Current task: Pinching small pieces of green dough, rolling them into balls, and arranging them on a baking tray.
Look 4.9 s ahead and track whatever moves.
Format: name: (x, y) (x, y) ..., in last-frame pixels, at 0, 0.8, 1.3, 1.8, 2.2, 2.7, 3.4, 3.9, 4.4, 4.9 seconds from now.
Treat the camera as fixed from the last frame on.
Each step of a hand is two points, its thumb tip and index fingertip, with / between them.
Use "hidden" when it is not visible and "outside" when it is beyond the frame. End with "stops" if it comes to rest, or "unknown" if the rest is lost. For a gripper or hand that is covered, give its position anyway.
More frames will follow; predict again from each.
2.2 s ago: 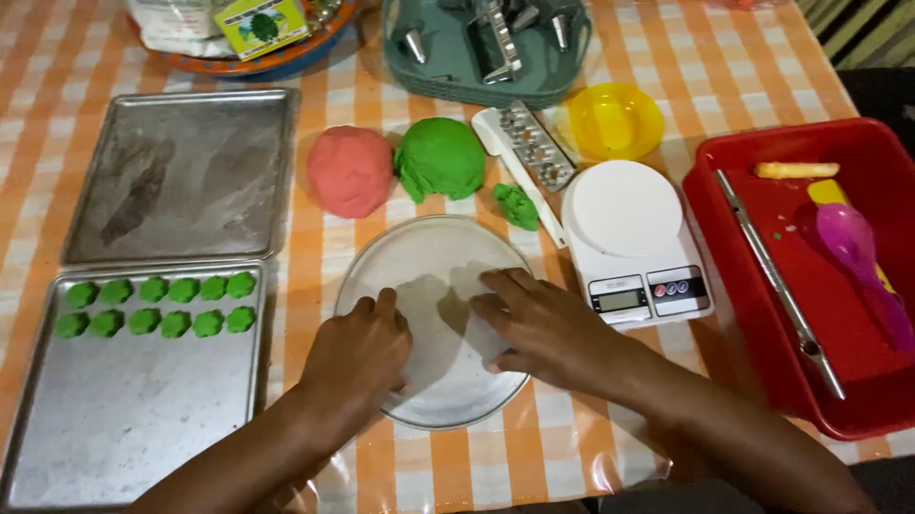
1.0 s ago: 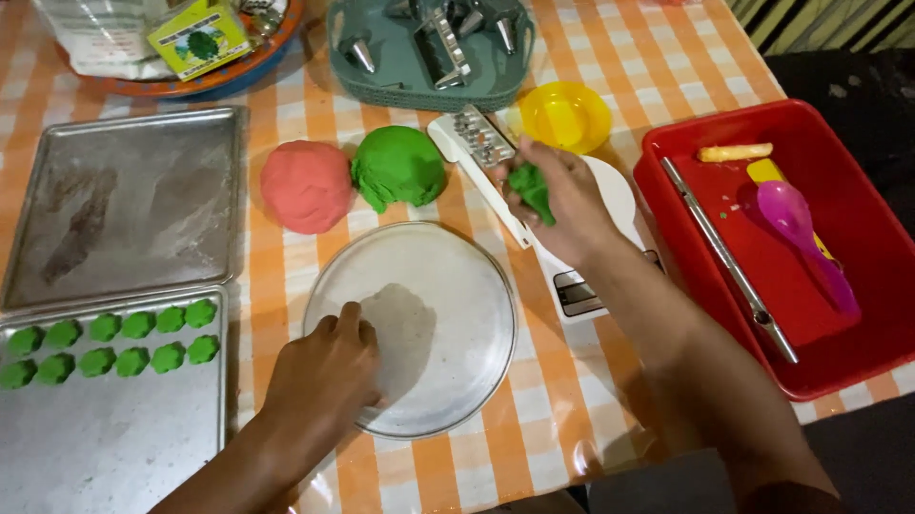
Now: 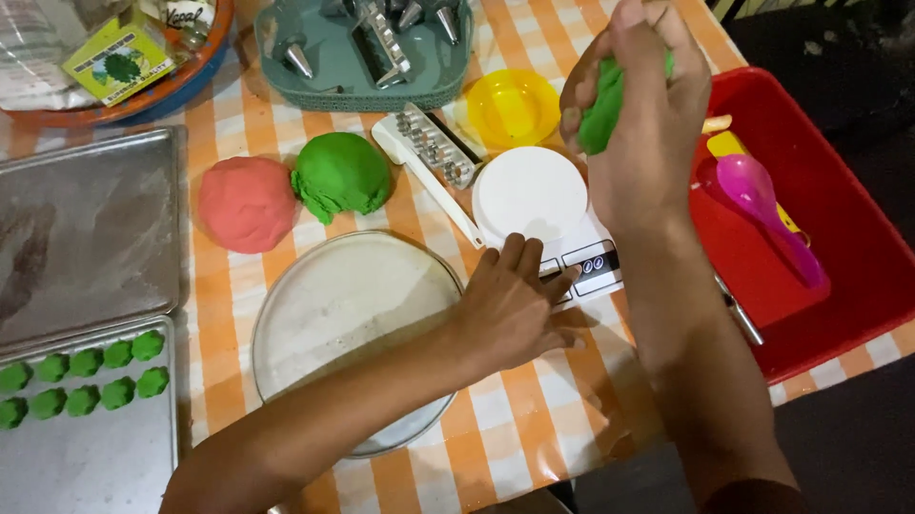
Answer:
small green dough lump: (606, 103) (557, 98) (526, 159) (435, 163) (391, 169) (520, 170) (524, 184) stops
white plastic spatula: (427, 177) (427, 177) (427, 177) (427, 177) (427, 177) (427, 177) (427, 177) (427, 177) (427, 177) (402, 161)
left hand: (581, 344)/(573, 265) (513, 242)/(470, 228) (481, 190)/(463, 195) (504, 187)/(475, 144) (329, 96)/(388, 88) (373, 155)/(335, 190) (345, 173)/(311, 185) (340, 176)/(306, 189) (353, 200)/(305, 195) (371, 195)/(316, 188)
right hand: (628, 11)/(591, 52) (546, 46)/(515, 49) (522, 61)/(509, 144) (540, 65)/(408, 109) (419, 221)/(402, 135) (518, 194)/(510, 162) (532, 193)/(529, 155) (518, 173)/(522, 136) (480, 179)/(476, 155) (439, 210)/(430, 195)

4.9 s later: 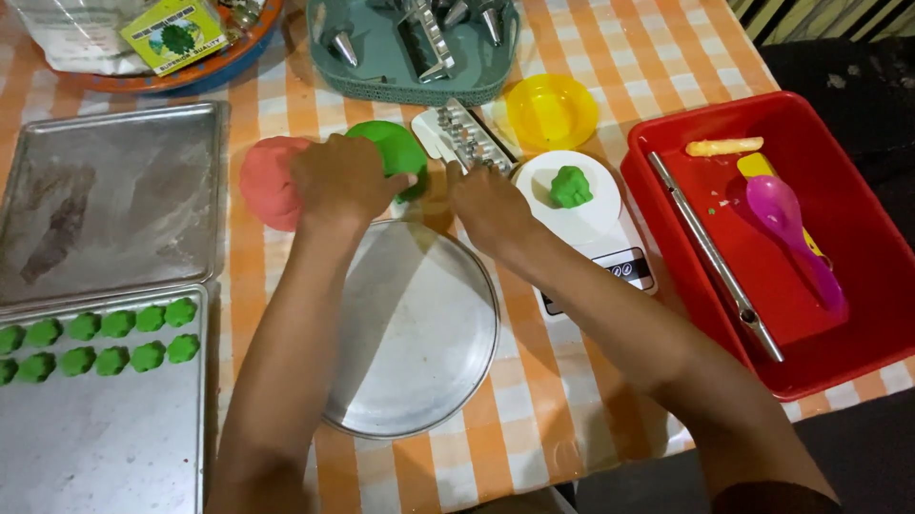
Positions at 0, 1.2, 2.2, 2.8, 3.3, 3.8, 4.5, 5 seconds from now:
white plastic spatula: (446, 154) (473, 157) (413, 185) (419, 202) (414, 200) (420, 203) (436, 146) (440, 147)
ragged green dough piece: hidden hidden hidden hidden hidden hidden (390, 191) (535, 173)
left hand: (412, 185)/(357, 174) (386, 172)/(390, 185) (372, 214)/(378, 220) (366, 212)/(369, 220) (365, 216)/(369, 223) (362, 204)/(370, 212) (389, 200)/(391, 192) (494, 191)/(493, 139)
right hand: (473, 206)/(465, 190) (505, 186)/(499, 159) (471, 202)/(446, 186) (476, 220)/(455, 212) (454, 218)/(448, 228) (462, 213)/(459, 236) (467, 187)/(461, 188) (536, 187)/(528, 164)

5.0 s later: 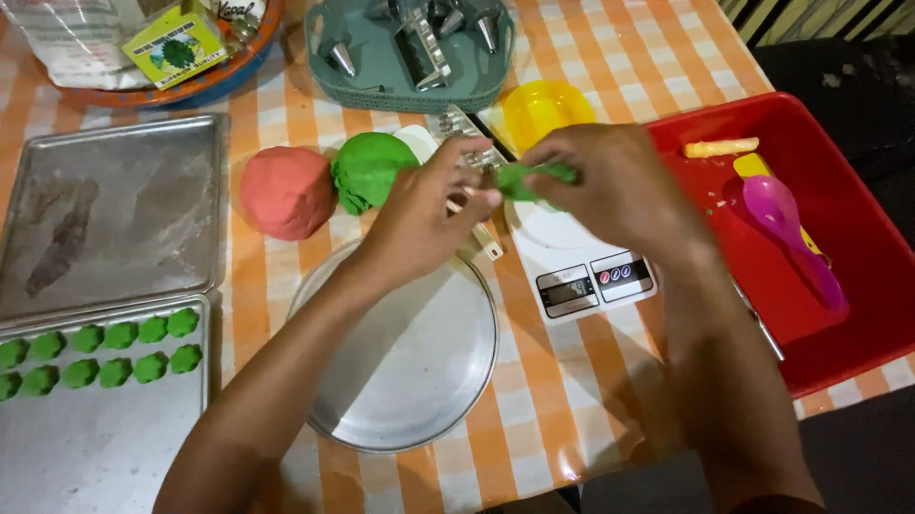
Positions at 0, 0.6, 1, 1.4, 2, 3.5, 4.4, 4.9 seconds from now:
ragged green dough piece: (532, 177) (588, 178) (595, 191) (595, 191) (595, 191) hidden (596, 187) (612, 172)
left hand: (492, 195)/(490, 144) (501, 213)/(514, 166) (492, 203)/(510, 165) (489, 205)/(512, 171) (495, 202)/(515, 180) (496, 214)/(509, 204) (518, 221)/(530, 215) (598, 182)/(599, 175)
right hand: (534, 191)/(525, 168) (595, 186)/(594, 178) (632, 149)/(616, 146) (623, 150)/(614, 144) (622, 160)/(612, 149) (601, 204)/(596, 183) (625, 169)/(604, 171) (617, 176)/(623, 155)

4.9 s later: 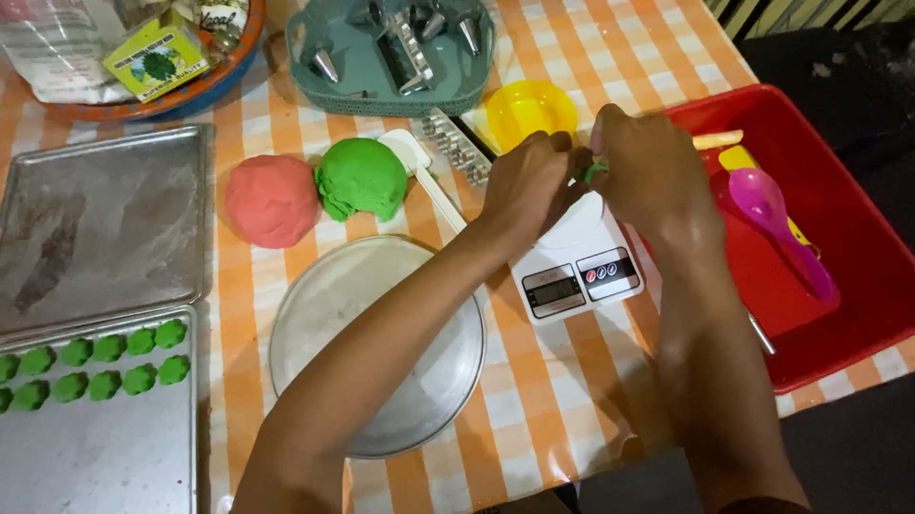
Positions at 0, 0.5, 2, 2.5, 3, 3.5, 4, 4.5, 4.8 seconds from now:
small green dough lump: (548, 192) (548, 192) (548, 192) (548, 192) (548, 192) (549, 188) (545, 188) (532, 186) (530, 184)
ragged green dough piece: (593, 171) (585, 177) (581, 206) (581, 206) (581, 206) (573, 220) (559, 221) (541, 223) (539, 221)
tiny green dough scrap: hidden (621, 166) (523, 161) (407, 116) (385, 133) (363, 151) hidden hidden hidden
left hand: (580, 182)/(581, 175) (569, 206)/(579, 192) (540, 169)/(537, 149) (432, 119)/(421, 111) (358, 154)/(356, 172) (338, 98)/(348, 88) (385, 87)/(400, 96) (358, 163)/(364, 157) (349, 192)/(353, 190)
right hand: (598, 175)/(604, 155) (605, 166)/(604, 162) (553, 158)/(541, 113) (588, 169)/(598, 133) (579, 173)/(592, 135) (536, 202)/(556, 155) (537, 210)/(545, 166) (530, 201)/(529, 164) (532, 198)/(529, 162)

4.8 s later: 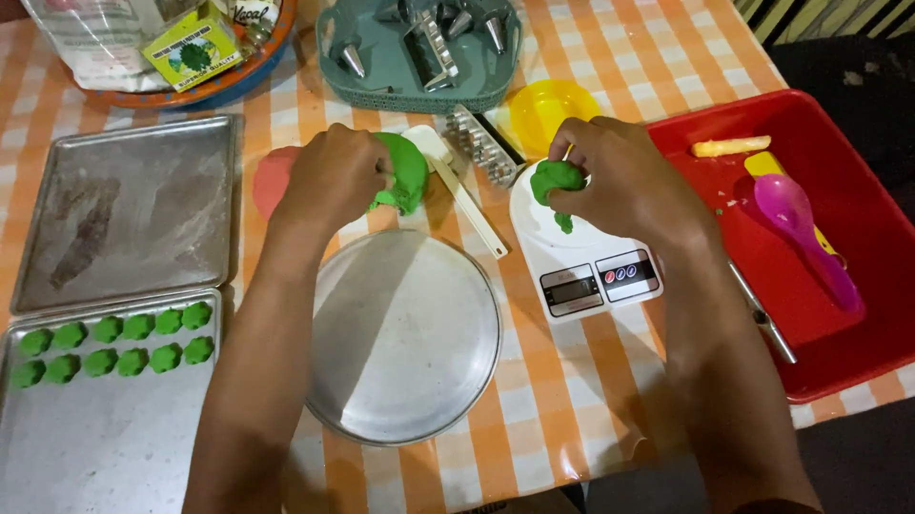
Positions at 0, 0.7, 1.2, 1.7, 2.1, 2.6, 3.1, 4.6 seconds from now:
small green dough lump: (556, 183) (550, 193) (518, 191) (421, 194) (357, 174) (415, 170) (446, 163) (446, 167)
ragged green dough piece: (563, 220) (556, 228) (518, 223) hidden hidden hidden hidden hidden
left hand: (374, 187)/(378, 185) (387, 200)/(394, 147) (403, 185)/(396, 96) (428, 130)/(458, 132) (392, 135)/(405, 105) (402, 185)/(369, 112) (504, 212)/(452, 105) (363, 149)/(315, 67)
right hand: (557, 198)/(555, 162) (551, 208)/(547, 170) (511, 208)/(518, 179) (413, 214)/(436, 182) (452, 104)/(444, 99) (408, 156)/(416, 80) (429, 122)/(429, 121) (443, 97)/(432, 135)

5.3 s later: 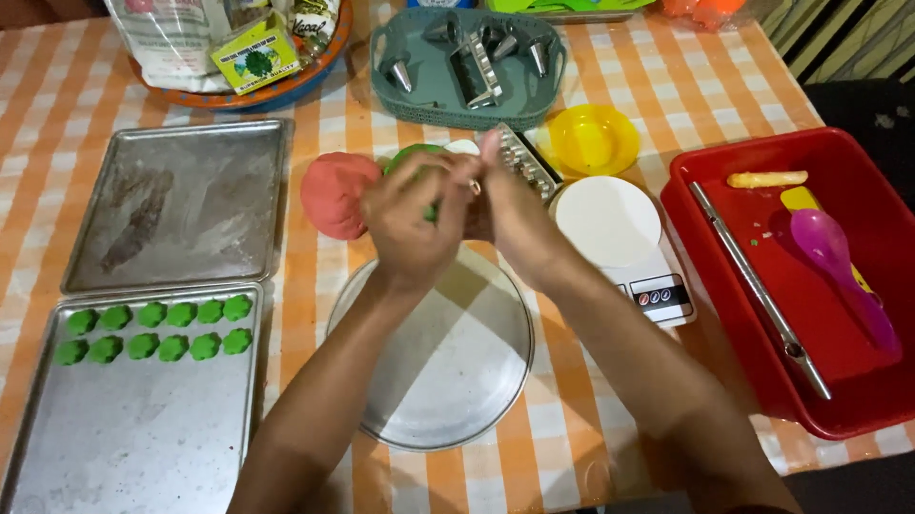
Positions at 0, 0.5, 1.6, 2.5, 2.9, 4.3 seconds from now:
small green dough lump: (502, 178) (490, 181) (429, 205) (536, 202) hidden (418, 157)
left hand: (462, 161)/(462, 197) (425, 163)/(437, 114) (422, 149)/(446, 219) (477, 182)/(476, 117) (523, 227)/(498, 184) (488, 200)/(465, 180)
right hand: (493, 123)/(424, 177) (473, 159)/(458, 127) (478, 156)/(440, 134) (555, 107)/(526, 192) (526, 119)/(428, 149) (543, 111)/(422, 135)

